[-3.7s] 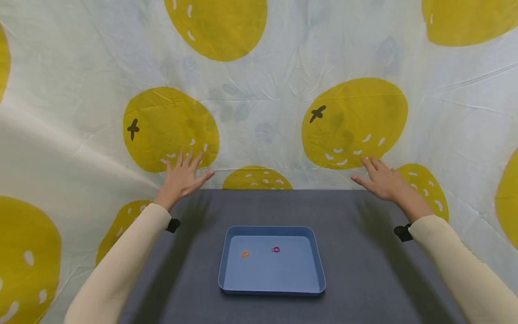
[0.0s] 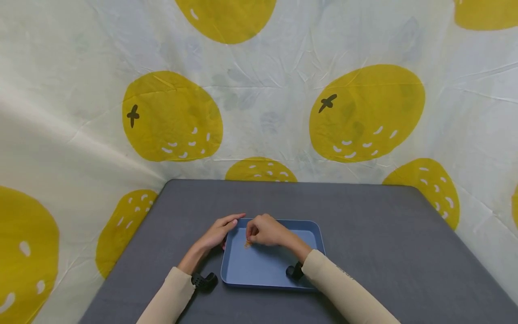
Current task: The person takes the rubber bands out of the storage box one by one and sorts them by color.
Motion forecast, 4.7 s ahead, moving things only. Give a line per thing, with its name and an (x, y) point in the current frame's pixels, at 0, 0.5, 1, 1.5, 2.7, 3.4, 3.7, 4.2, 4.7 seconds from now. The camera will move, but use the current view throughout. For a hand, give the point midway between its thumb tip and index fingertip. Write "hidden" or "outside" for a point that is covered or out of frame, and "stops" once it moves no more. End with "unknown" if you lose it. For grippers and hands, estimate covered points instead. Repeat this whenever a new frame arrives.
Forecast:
orange rubber band: (247, 245) (247, 241) (259, 233) (280, 222) (333, 217) (342, 228) stops
right hand: (252, 241) (252, 238) (262, 231) (286, 221) (340, 218) (349, 227) stops

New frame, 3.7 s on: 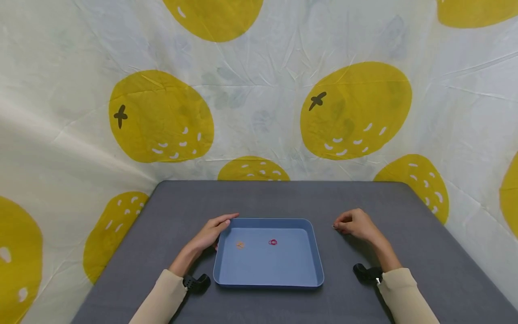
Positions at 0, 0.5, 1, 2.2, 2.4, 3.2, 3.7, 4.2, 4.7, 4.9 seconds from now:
right hand: (341, 226) (338, 227) (339, 225) (321, 215) (310, 214) (259, 222) (247, 235) (245, 243) stops

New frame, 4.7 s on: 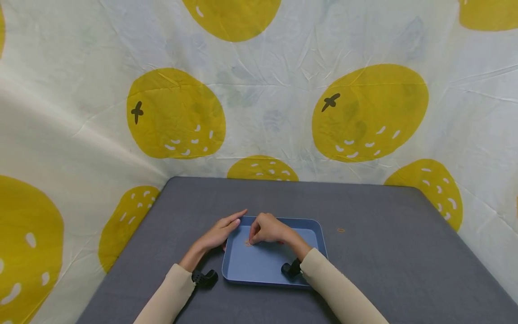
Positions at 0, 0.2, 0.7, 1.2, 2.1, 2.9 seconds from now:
orange rubber band: (249, 243) (249, 242) (256, 240) (271, 232) (329, 222) (347, 226)
right hand: (254, 244) (255, 243) (260, 240) (276, 231) (336, 224) (356, 226)

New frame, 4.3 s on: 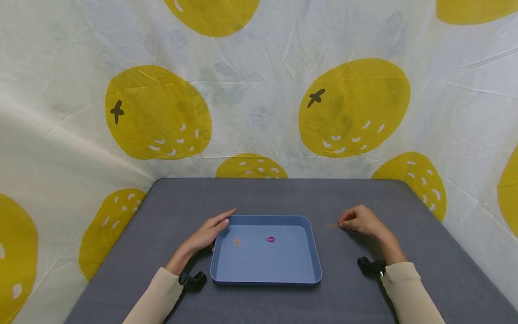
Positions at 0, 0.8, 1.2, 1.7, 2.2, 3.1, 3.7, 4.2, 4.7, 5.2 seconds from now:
right hand: (346, 226) (348, 226) (349, 223) (347, 219) (341, 215) (307, 212) (259, 225) (241, 238) (240, 242) (240, 242)

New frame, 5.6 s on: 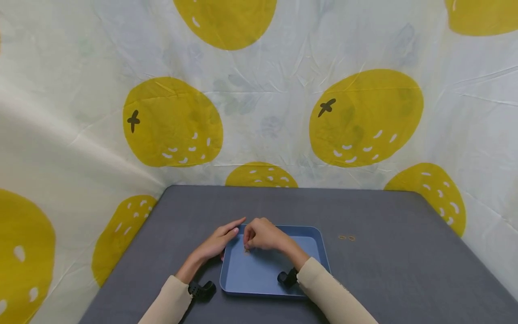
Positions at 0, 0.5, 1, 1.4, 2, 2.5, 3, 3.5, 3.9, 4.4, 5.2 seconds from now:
orange rubber band: (245, 250) (249, 241) (255, 236) (263, 233) (285, 227) (311, 226) (334, 225) (352, 226) (358, 232) (362, 237) (362, 238)
right hand: (250, 248) (253, 241) (260, 237) (267, 233) (291, 227) (317, 228) (342, 227) (361, 228) (367, 232) (368, 237) (367, 238)

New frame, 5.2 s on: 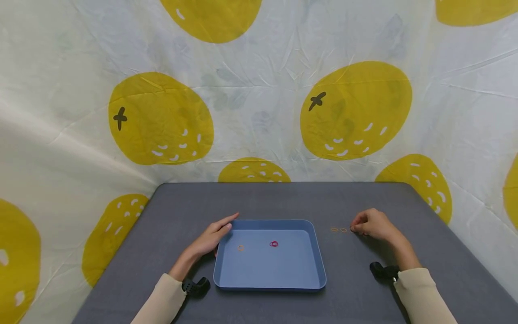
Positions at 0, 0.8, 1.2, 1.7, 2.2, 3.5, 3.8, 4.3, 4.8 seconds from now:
right hand: (358, 230) (359, 229) (358, 226) (356, 223) (350, 218) (297, 220) (283, 223) (264, 229) (248, 239)

